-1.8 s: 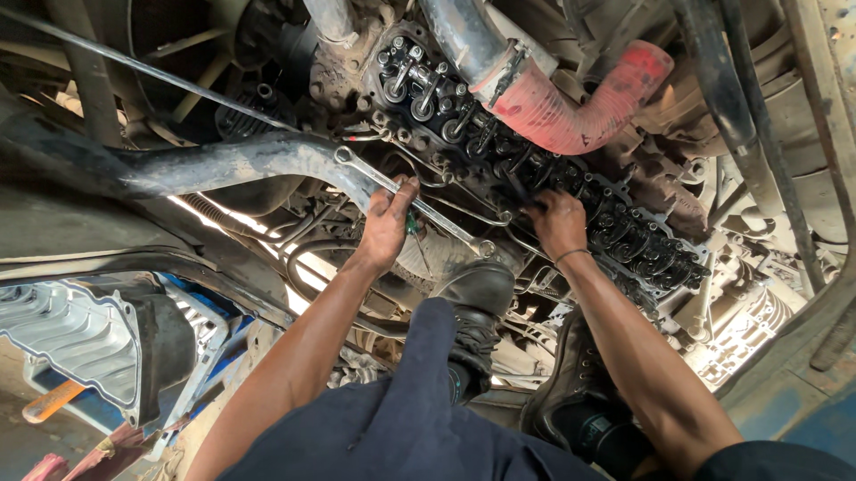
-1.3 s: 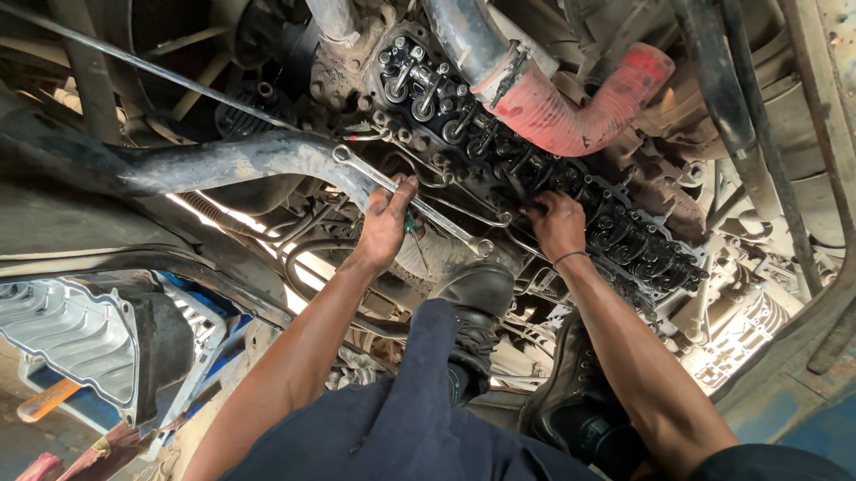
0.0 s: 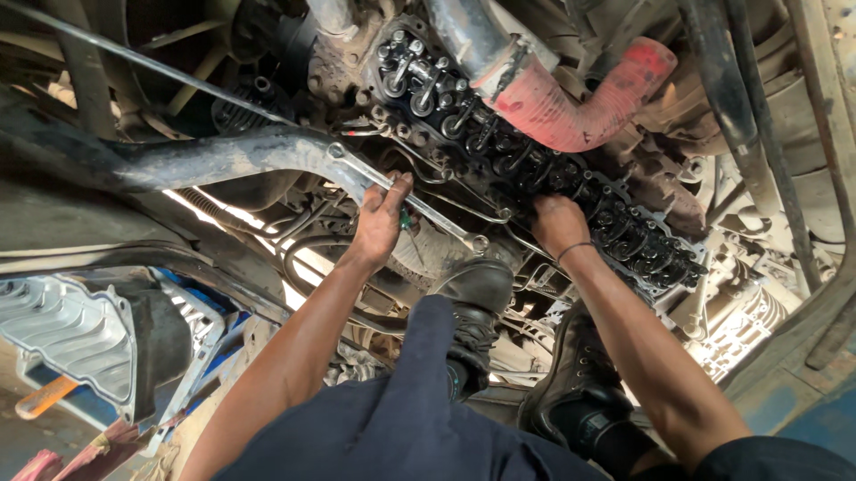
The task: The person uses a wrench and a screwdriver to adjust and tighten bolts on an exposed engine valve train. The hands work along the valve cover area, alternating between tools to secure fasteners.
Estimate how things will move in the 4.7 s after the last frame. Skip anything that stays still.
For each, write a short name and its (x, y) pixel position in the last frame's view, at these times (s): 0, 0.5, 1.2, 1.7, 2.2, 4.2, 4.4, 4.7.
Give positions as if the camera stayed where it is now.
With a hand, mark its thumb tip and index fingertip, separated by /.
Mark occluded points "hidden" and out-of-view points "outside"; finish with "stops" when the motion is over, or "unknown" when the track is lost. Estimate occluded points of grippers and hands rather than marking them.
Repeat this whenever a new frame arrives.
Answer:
silver double-ended ring wrench: (408, 198) (406, 198) (411, 200) (406, 198) (386, 173) hidden hidden hidden
left hand: (407, 177)/(407, 188) (406, 178)/(405, 189) (414, 179)/(414, 194) (401, 183)/(409, 186) (398, 163)/(401, 167) unknown
right hand: (536, 219)/(538, 211) (541, 213)/(538, 210) (532, 221)/(534, 221) (522, 219)/(529, 197) (535, 212)/(534, 194) (448, 217)/(458, 204) (480, 210)/(486, 198) (528, 203)/(538, 191)

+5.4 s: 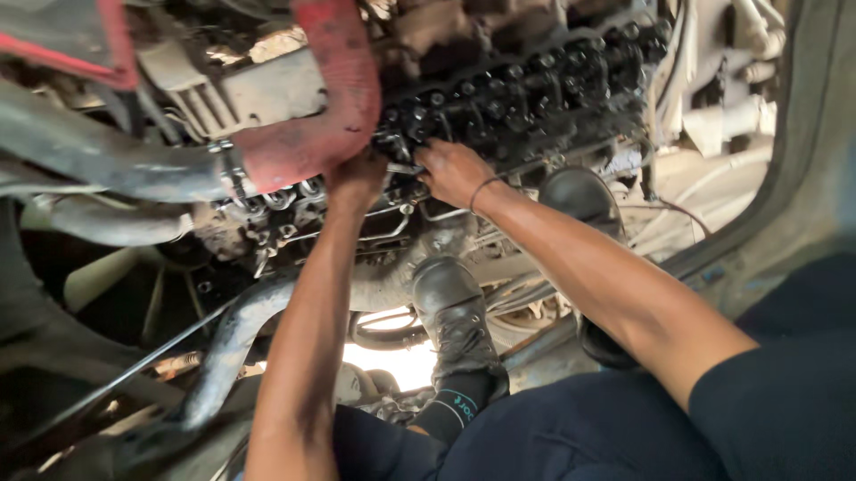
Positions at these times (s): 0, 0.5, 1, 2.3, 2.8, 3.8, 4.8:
metal feeler gauge: (404, 170) (405, 166) (403, 163) (407, 152) (404, 156) (400, 163) (395, 162)
left hand: (379, 159)/(366, 146) (381, 153)/(361, 137) (381, 153)/(357, 127) unknown
right hand: (422, 178)/(421, 163) (424, 174)/(424, 158) (424, 173)/(421, 154) (440, 162)/(433, 149) (437, 161)/(432, 150) (436, 167)/(434, 168) (431, 168)/(429, 168)

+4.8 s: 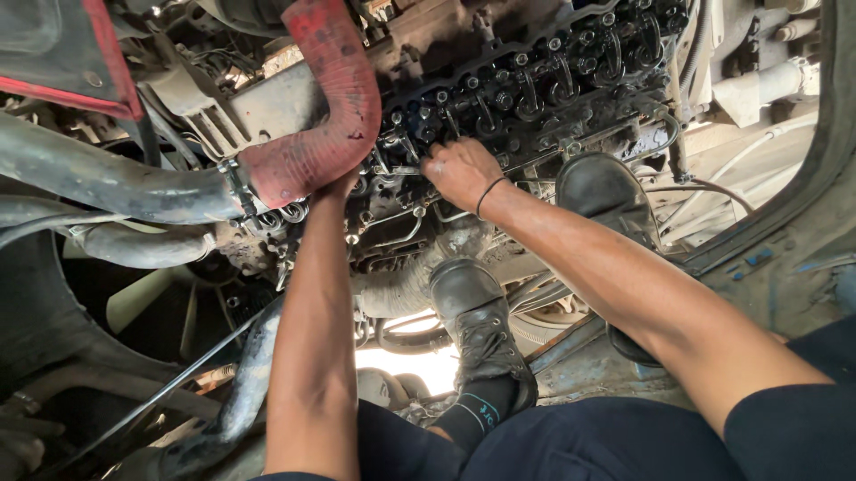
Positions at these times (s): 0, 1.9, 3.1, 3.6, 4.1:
silver double-ended ring wrench: hidden hidden (430, 124) (414, 121) (447, 112)
metal feeler gauge: (405, 170) hidden (429, 173) stops

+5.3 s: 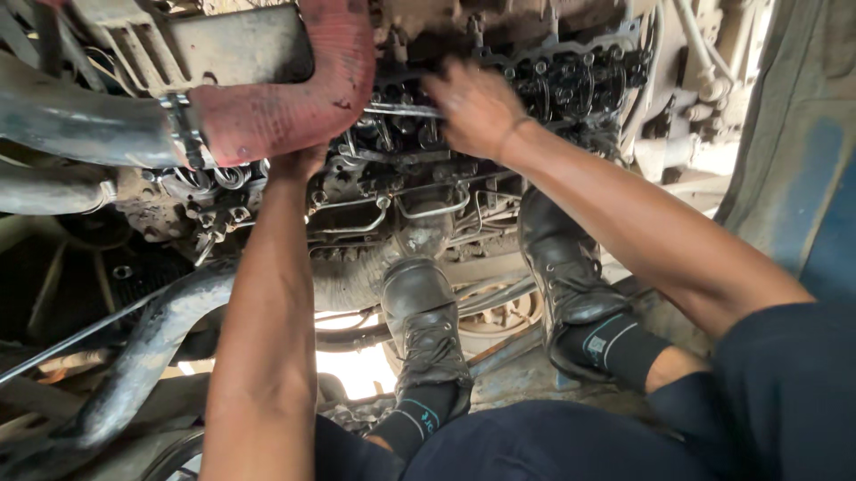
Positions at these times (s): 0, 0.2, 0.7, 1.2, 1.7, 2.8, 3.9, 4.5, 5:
small green-handled screwdriver: hidden hidden hidden hidden hidden hidden hidden (339, 147) (367, 121)
red elbow hose on a grey pipe: (329, 107) (329, 107) (329, 107) (329, 107) (329, 107) (329, 107) (329, 107) (329, 107) (261, 115)
left hand: (329, 117)/(307, 91) (330, 119)/(304, 89) (445, 130)/(438, 95) (437, 98)/(434, 85) outside (406, 13)/(398, 0) (305, 189)/(301, 160) (304, 166)/(293, 157) (205, 141)/(215, 88)
right hand: (453, 120)/(433, 68) (487, 123)/(462, 83) (474, 118)/(467, 94) (476, 92)/(477, 80) outside outside unknown

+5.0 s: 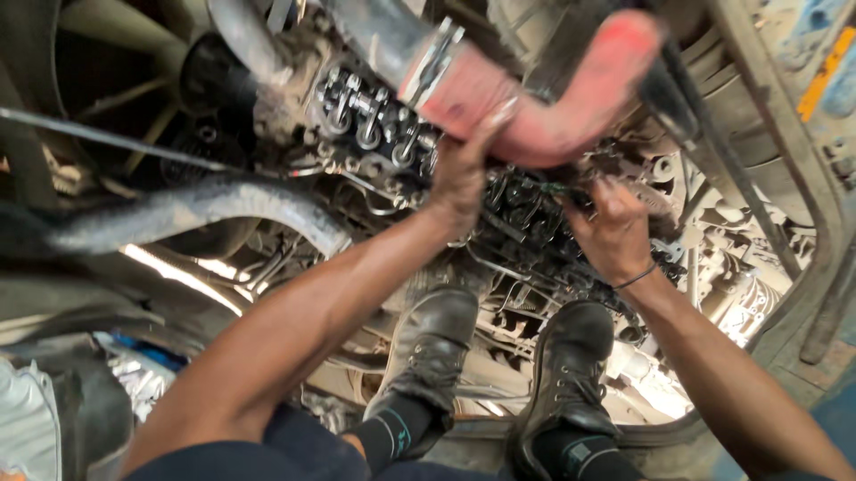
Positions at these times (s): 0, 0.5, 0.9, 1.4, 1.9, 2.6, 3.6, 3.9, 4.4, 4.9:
small green-handled screwdriver: (559, 191) (557, 182) (532, 180) (513, 166) (514, 164) (509, 163) (505, 161) (513, 162) stops
red elbow hose on a grey pipe: (551, 136) (591, 88) (569, 133) stops
left hand: (501, 118)/(509, 99) (549, 100)/(543, 89) (489, 154)/(501, 127) (495, 165)/(507, 160) (487, 165)/(504, 158) (490, 164)/(501, 158) (515, 170)/(531, 149) (516, 174)/(531, 152) stops
right hand: (561, 201)/(577, 182) (548, 186)/(565, 175) (534, 183)/(547, 165) (529, 171)/(528, 150) (532, 174)/(520, 151) (528, 170)/(513, 150) (520, 207)/(520, 207) (496, 243)/(507, 235) stops

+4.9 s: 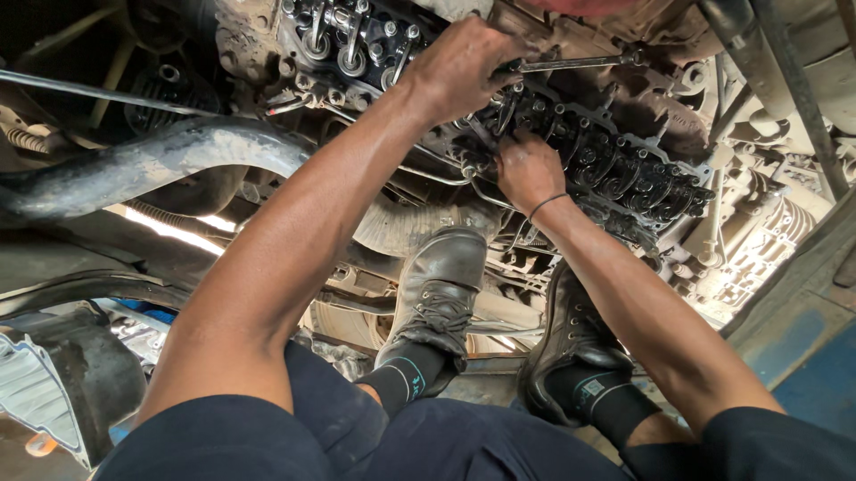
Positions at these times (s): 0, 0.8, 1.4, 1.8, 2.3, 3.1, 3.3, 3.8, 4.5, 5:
small green-handled screwdriver: (512, 64) (513, 60) (514, 61) (512, 65) (509, 63) (521, 28) (517, 24) (522, 30) hidden hidden
left hand: (511, 76)/(532, 53) (503, 69)/(532, 48) (502, 73)/(532, 50) (502, 75)/(536, 49) (506, 76)/(534, 49) (530, 29)/(543, 37) (525, 30)/(532, 47) (536, 30)/(519, 67) (530, 20)/(501, 59) (528, 21)/(500, 61)

